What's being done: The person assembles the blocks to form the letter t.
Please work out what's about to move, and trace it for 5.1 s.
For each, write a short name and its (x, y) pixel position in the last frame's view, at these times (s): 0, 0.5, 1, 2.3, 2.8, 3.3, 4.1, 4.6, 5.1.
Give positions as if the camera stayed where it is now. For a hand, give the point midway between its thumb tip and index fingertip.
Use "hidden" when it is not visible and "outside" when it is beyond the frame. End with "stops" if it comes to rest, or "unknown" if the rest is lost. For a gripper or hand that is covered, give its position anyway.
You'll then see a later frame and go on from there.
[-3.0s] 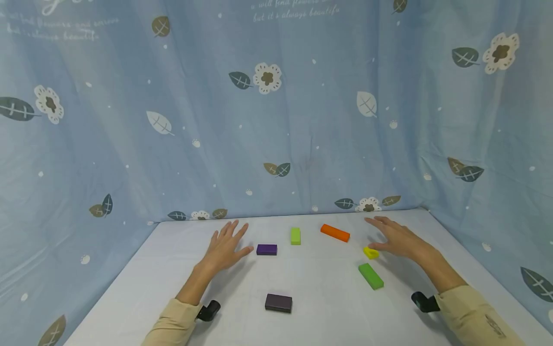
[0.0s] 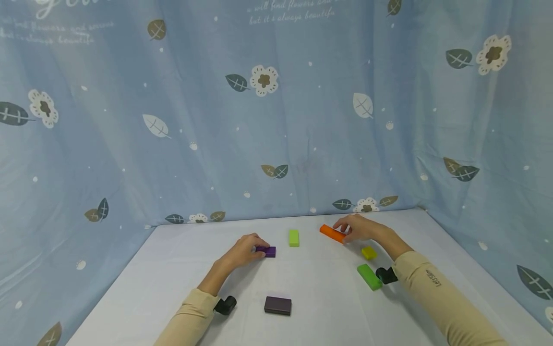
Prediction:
long orange block: (333, 233) (332, 233) (332, 234) (331, 235) (331, 235) (331, 235) (330, 235) (324, 237) (318, 241)
right hand: (337, 238) (334, 239) (332, 237) (329, 239) (329, 238) (330, 239) (328, 238) (322, 239) (315, 244)

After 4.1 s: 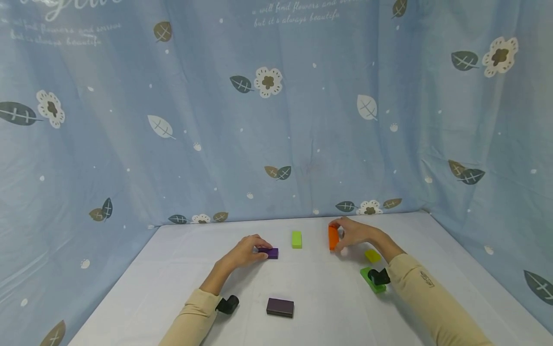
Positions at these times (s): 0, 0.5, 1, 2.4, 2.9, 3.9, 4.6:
long orange block: (334, 237) (327, 239) (321, 243) (306, 254) (301, 258) (291, 264) (287, 269)
right hand: (331, 240) (325, 241) (318, 246) (302, 256) (297, 261) (286, 268) (283, 273)

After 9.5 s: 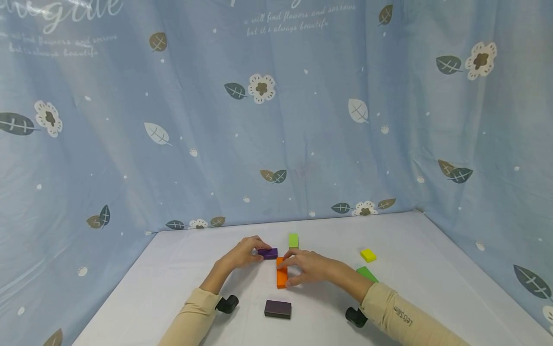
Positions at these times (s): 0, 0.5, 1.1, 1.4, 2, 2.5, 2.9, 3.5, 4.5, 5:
left hand: (264, 256) (267, 256) (269, 257) (269, 257) (268, 258) (273, 261) (275, 268) (277, 274) stops

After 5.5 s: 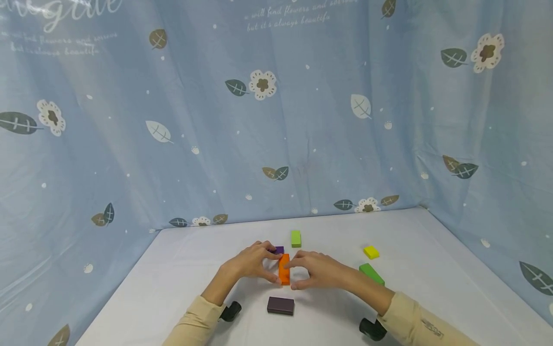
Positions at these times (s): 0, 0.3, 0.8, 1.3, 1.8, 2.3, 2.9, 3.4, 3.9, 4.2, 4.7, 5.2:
dark brown block: (281, 306) (281, 306) (281, 306) (280, 306) (281, 307) (280, 306) (281, 308) (284, 309) (287, 303) (289, 300) (295, 286) (297, 279)
right hand: (286, 282) (286, 290) (285, 304) (284, 313) (284, 314) (284, 314) (285, 315) (288, 313) (292, 308) (293, 304) (300, 291) (302, 283)

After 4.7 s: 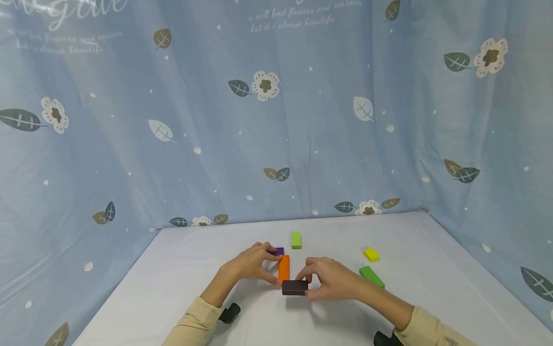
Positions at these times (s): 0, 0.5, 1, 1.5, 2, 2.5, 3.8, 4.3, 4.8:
dark brown block: (296, 287) (297, 281) (298, 267) (298, 253) (298, 247) (300, 247) (300, 253) stops
right hand: (301, 292) (303, 285) (303, 271) (301, 257) stops

